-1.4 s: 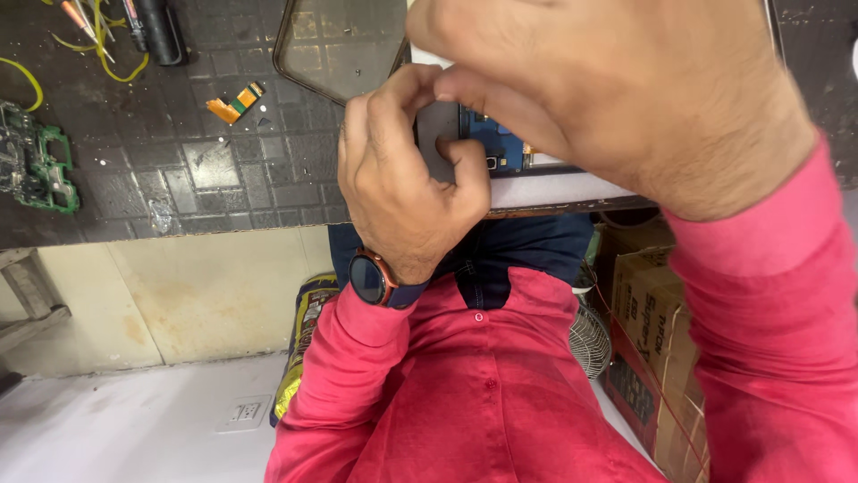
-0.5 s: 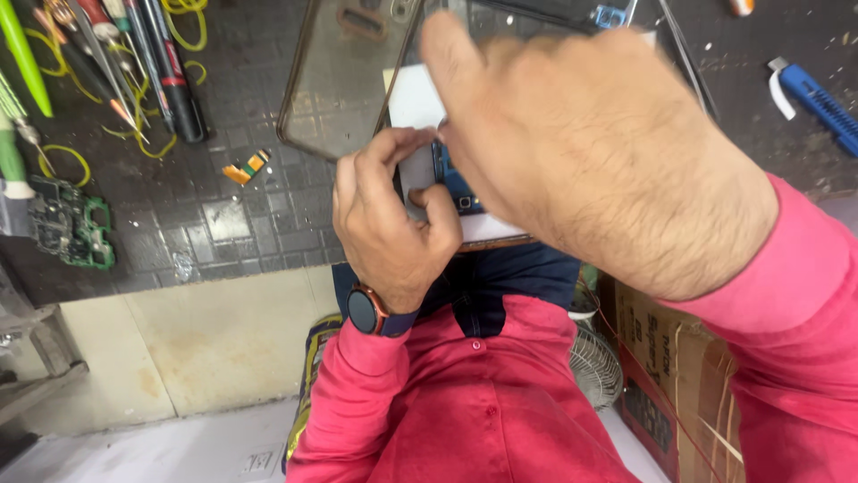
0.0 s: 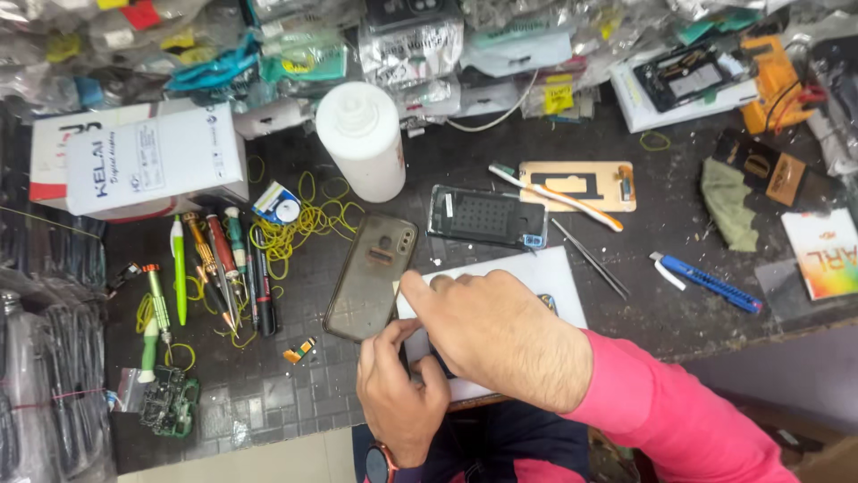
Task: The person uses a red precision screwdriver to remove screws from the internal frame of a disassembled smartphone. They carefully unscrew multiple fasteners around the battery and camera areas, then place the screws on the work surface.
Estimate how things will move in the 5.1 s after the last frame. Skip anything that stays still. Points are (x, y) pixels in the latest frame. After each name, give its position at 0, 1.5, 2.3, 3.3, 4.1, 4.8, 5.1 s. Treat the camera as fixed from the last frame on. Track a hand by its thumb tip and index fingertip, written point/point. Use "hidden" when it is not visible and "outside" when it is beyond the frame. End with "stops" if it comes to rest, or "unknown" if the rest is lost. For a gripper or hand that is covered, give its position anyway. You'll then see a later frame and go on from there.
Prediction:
left hand: (417, 353)/(408, 319) (420, 314)/(414, 281) (428, 304)/(421, 272) (481, 290)/(426, 255) (479, 274)/(432, 249) (438, 296)/(413, 274) (411, 323)/(392, 303)
right hand: (436, 331)/(430, 292) (473, 309)/(460, 267) (461, 292)/(468, 256) (460, 284)/(463, 251) (468, 268)/(475, 239) (437, 308)/(437, 271) (414, 335)/(405, 300)

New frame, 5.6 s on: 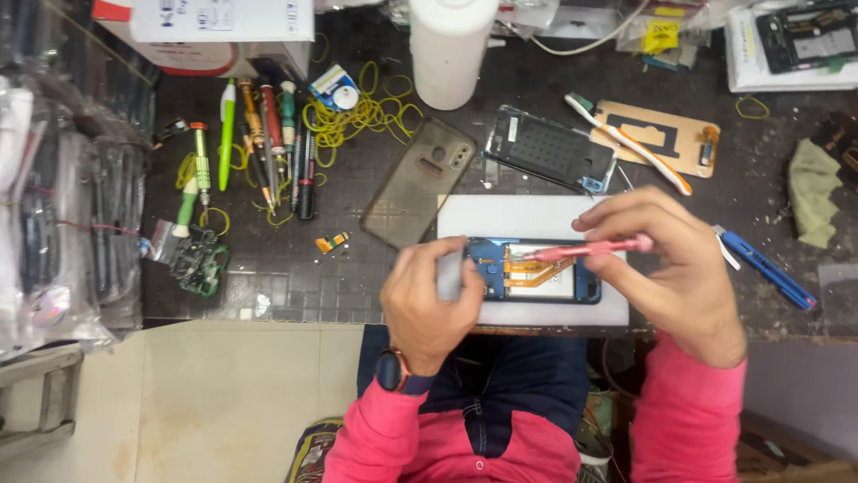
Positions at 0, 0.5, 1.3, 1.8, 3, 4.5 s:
red precision screwdriver: (585, 250) (676, 251) (679, 224) (699, 239) (637, 290) (669, 231)
left hand: (462, 258)/(453, 240) (428, 229)/(417, 219) (411, 190)/(415, 201) (471, 197)/(475, 212) (525, 257)/(538, 287) (544, 288)/(530, 213)
right hand: (586, 254)/(596, 238) (698, 259)/(694, 260) (699, 233)/(696, 233) (714, 232)/(743, 224) (592, 280)/(727, 286) (643, 232)/(735, 225)

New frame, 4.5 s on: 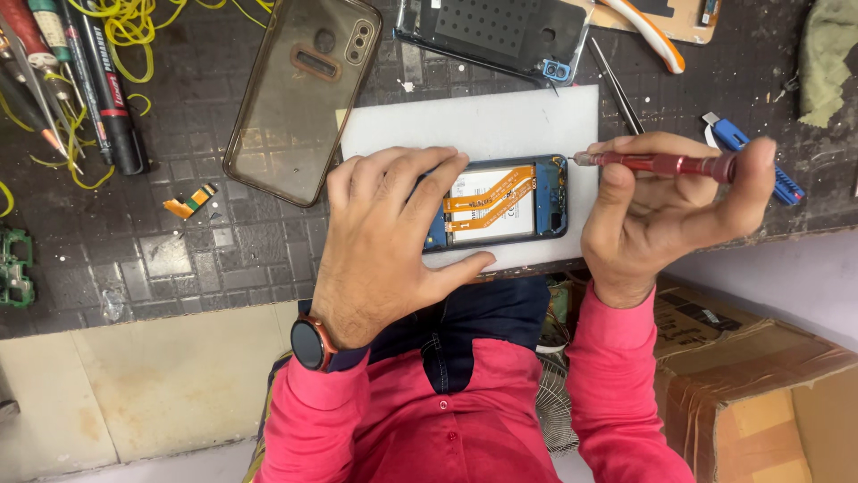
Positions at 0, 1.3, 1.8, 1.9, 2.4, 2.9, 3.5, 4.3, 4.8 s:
red precision screwdriver: (657, 164) (628, 139) (629, 144) (648, 136) (640, 129) (631, 143) (620, 148) (624, 140) (594, 150)
right hand: (618, 158)/(762, 165) (624, 134)/(654, 122) (613, 153)/(655, 131) (609, 148)/(667, 126) (624, 140)/(670, 105) (620, 154)/(664, 131) (599, 160)/(667, 146) (629, 144)/(657, 111) (608, 149)/(676, 133)

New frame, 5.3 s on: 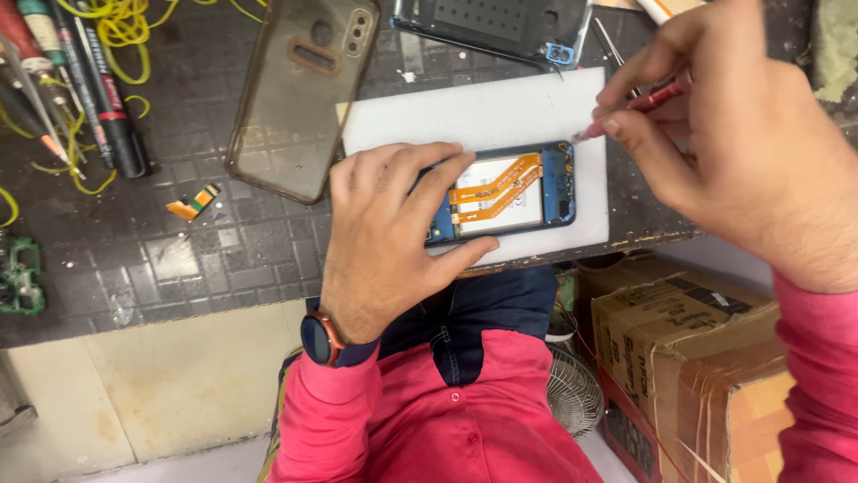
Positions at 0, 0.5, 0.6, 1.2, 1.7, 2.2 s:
red precision screwdriver: (643, 103) (692, 110) (700, 115) (689, 143) (718, 155) (694, 322)
left hand: (488, 243)/(463, 157) (460, 232)/(424, 179) (390, 199)/(350, 175) (300, 164)/(289, 171) (372, 232)/(407, 258) (449, 249)/(462, 276)
right hand: (609, 113)/(669, 54) (640, 126)/(732, 70) (655, 131)/(753, 81) (659, 138)/(742, 117) (705, 157)/(805, 128) (672, 281)/(682, 250)

